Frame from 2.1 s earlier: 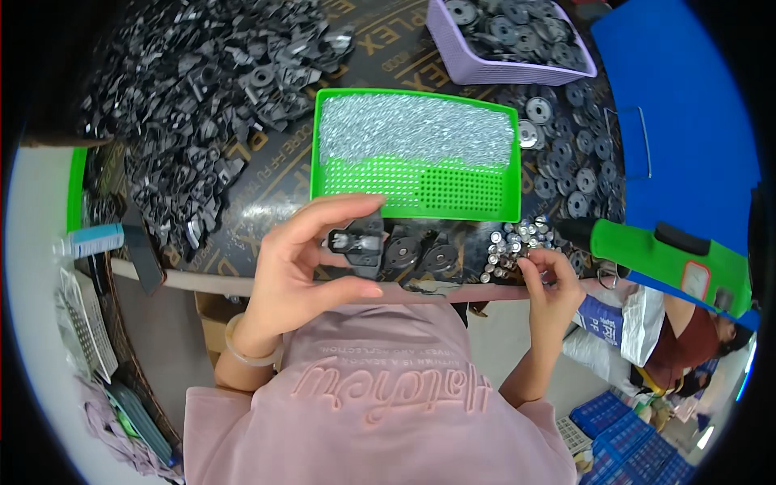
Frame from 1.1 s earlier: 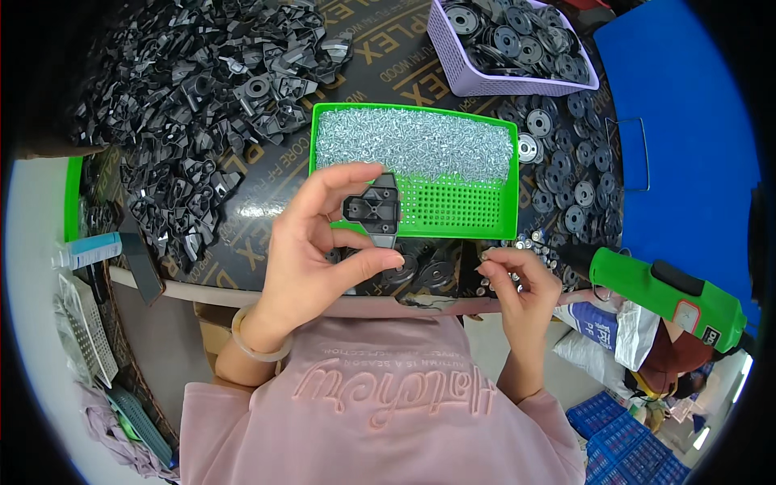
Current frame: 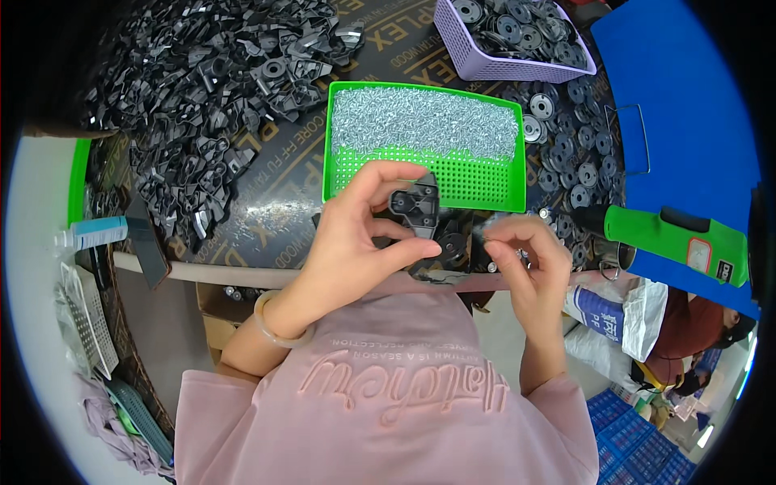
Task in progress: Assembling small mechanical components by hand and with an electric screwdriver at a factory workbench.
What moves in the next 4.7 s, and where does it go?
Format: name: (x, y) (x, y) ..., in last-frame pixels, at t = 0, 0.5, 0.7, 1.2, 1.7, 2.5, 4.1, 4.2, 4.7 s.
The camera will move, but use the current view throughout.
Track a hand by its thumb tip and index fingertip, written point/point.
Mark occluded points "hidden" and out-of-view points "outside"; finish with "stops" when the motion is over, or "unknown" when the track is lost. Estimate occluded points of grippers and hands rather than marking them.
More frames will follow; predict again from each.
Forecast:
black plastic housing: (417, 206) (431, 232) (432, 233) (425, 228) (416, 209) (419, 205) hidden hidden hidden
small silver metal insert: (482, 237) (437, 229) (438, 230) (424, 226) (415, 207) (419, 203) (435, 192) (436, 192) (432, 185)
round black disc cover: hidden hidden hidden hidden hidden (505, 218) (435, 192) (436, 192) (432, 185)
left hand: (432, 247)/(422, 172) (444, 273)/(440, 206) (447, 272)/(443, 206) (427, 273)/(435, 198) (416, 257)/(412, 177) (416, 252)/(417, 169) (420, 233)/(428, 160) (420, 229)/(426, 157) (414, 213)/(420, 148)
right hand: (488, 243)/(493, 235) (437, 236)/(450, 221) (440, 238)/(451, 222) (533, 251)/(537, 238) (557, 162)/(567, 143) (530, 204)/(493, 189) (433, 168)/(438, 165) (432, 169)/(438, 166) (431, 163)/(436, 161)

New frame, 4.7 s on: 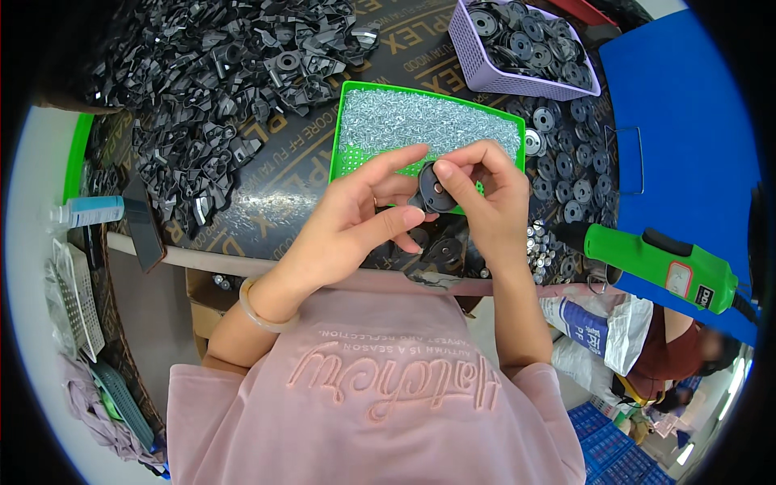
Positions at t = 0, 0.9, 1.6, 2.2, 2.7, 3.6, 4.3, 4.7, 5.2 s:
black plastic housing: hidden (405, 207) (380, 192) (378, 114) (412, 129) (423, 166) (413, 235) hidden hidden
small silver metal insert: (438, 188) (385, 189) (353, 184) (352, 109) (390, 118) (398, 157) (437, 229) (434, 227) hidden
round black disc cover: (438, 188) (385, 190) (353, 184) (352, 110) (390, 119) (398, 158) (437, 229) stops
green electric screwdriver: (657, 263) (657, 263) (664, 247) (615, 213) (596, 188) (602, 185) (616, 240) (620, 260) (629, 281)
green perforated tray of screws: (429, 148) (429, 148) (429, 148) (425, 152) (446, 150) (456, 147) stops
left hand: (419, 213)/(429, 151) (377, 185)/(402, 156) (363, 209)/(354, 147) (366, 121)/(355, 81) (407, 137)/(396, 93) (405, 186)/(400, 118) (431, 255)/(443, 199) (432, 248)/(454, 207) (434, 252)/(447, 228)
right hand: (437, 166)/(442, 165) (674, 327)/(672, 300) (684, 327)/(688, 217) (600, 204)/(619, 154) (549, 153)/(576, 136) (559, 146)/(587, 135) (617, 265)/(633, 203) (628, 300)/(648, 233) (636, 321)/(659, 258)

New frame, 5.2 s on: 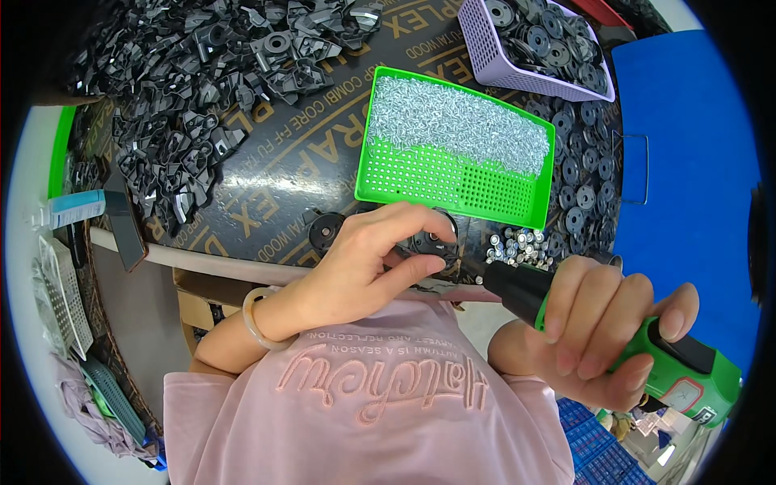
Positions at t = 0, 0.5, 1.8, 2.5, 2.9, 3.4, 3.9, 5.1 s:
round black disc cover: (438, 235) (439, 229) (440, 224) (440, 214) (436, 214) (435, 214) (435, 216) (441, 206)
green electric screwdriver: (644, 350) (637, 360) (634, 374) (650, 364) (661, 363) (654, 365) (650, 367) (644, 354)
left hand: (431, 262)/(447, 238) (430, 261)/(435, 253) (426, 257)/(430, 248) (427, 246)/(425, 242) (436, 254)/(427, 244) (430, 249)/(424, 242) (429, 255)/(427, 244) (425, 245)/(426, 234)
right hand: (640, 383)/(674, 322) (625, 397)/(662, 334) (618, 398)/(655, 341) (630, 377)/(671, 313) (633, 366)/(661, 299) (600, 364)/(648, 296) (597, 366)/(638, 305) (614, 376)/(654, 307)

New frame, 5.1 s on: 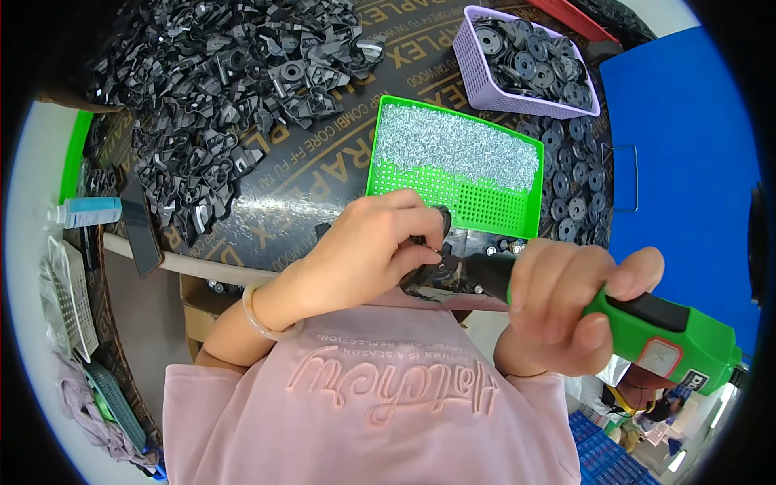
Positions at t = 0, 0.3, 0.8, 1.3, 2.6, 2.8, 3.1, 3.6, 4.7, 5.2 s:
black plastic housing: hidden hidden hidden hidden hidden hidden hidden hidden (383, 219) (398, 231)
small silver metal insert: hidden hidden hidden hidden hidden (434, 244) (434, 247) hidden (402, 211) (420, 218)
round black disc cover: (441, 219) (441, 218) (441, 216) (439, 226) (438, 236) (434, 244) (434, 247) (436, 260) (402, 211) (420, 218)
green electric screwdriver: (621, 320) (633, 315) (632, 318) (630, 332) (632, 341) (637, 324) (620, 308) (615, 336) (582, 212) (620, 266)
left hand: (428, 255)/(428, 245) (435, 254)/(435, 245) (434, 247)/(437, 239) (433, 254)/(433, 249) (429, 263)/(439, 242) (430, 262)/(446, 219) (430, 268)/(449, 218) (431, 279)/(456, 229) (412, 239)/(409, 187) (421, 245)/(415, 196)
right hand: (596, 341)/(625, 280) (625, 337)/(653, 271) (616, 330)/(656, 269) (622, 354)/(649, 302) (632, 368)/(659, 319) (640, 343)/(663, 296) (607, 318)/(633, 273) (571, 346)/(611, 311) (526, 176)/(556, 163) (615, 270)/(639, 225)

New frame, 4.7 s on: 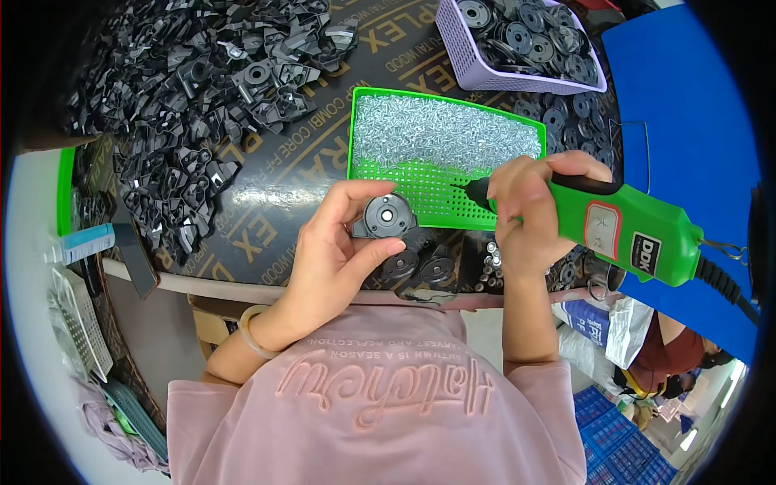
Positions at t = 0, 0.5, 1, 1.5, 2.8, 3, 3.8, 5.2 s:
black plastic housing: (366, 227) (385, 236) (385, 244) (395, 254) (384, 235) (383, 233) hidden hidden
small silver metal insert: (387, 216) (408, 221) (408, 229) (419, 244) (408, 225) (409, 225) (411, 223) hidden
round black disc cover: (387, 216) (408, 221) (408, 229) (419, 244) (408, 225) (409, 225) (411, 223) hidden
green electric screwdriver: (590, 218) (628, 316) (604, 349) (610, 355) (594, 242) (626, 285) (595, 344) (625, 266)
left hand: (400, 245)/(392, 189) (412, 249)/(401, 197) (415, 255)/(406, 205) (425, 267)/(423, 216) (417, 250)/(410, 193) (414, 249)/(410, 191) (413, 249)/(412, 188) (242, 315)/(230, 308)
right hand: (525, 175)/(561, 157) (622, 317)/(659, 269) (562, 348)/(610, 291) (562, 352)/(603, 312) (541, 196)/(578, 184) (594, 252)/(628, 216) (539, 349)/(584, 275) (605, 244)/(623, 202)

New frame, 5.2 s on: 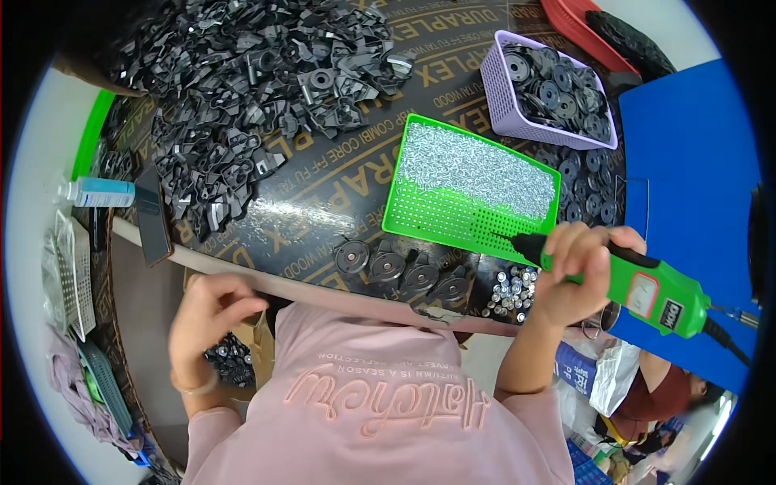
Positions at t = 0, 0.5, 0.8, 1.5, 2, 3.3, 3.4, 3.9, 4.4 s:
green electric screwdriver: (623, 279) (594, 253) (595, 248) (640, 278) (612, 302) (603, 317) (604, 316) (611, 344) (598, 255)
black housing and disc assembly: (352, 256) (339, 239) (399, 249) (436, 238) (435, 242) (438, 253) (439, 253) (452, 266) (444, 253)
left hand: (249, 307)/(237, 297) (340, 248)/(330, 234) (394, 249)/(397, 222) (431, 267)/(441, 214) (430, 273)/(441, 219) (431, 279)/(448, 232) (431, 280)/(448, 232) (436, 295)/(461, 247) (433, 285)/(448, 232)
right hand: (608, 259)/(623, 229) (557, 219)/(582, 211) (557, 212)/(582, 204) (630, 262)/(650, 226) (605, 307)/(624, 254) (599, 321)/(619, 268) (597, 325)/(619, 273) (578, 348)/(613, 309) (558, 214)/(587, 198)

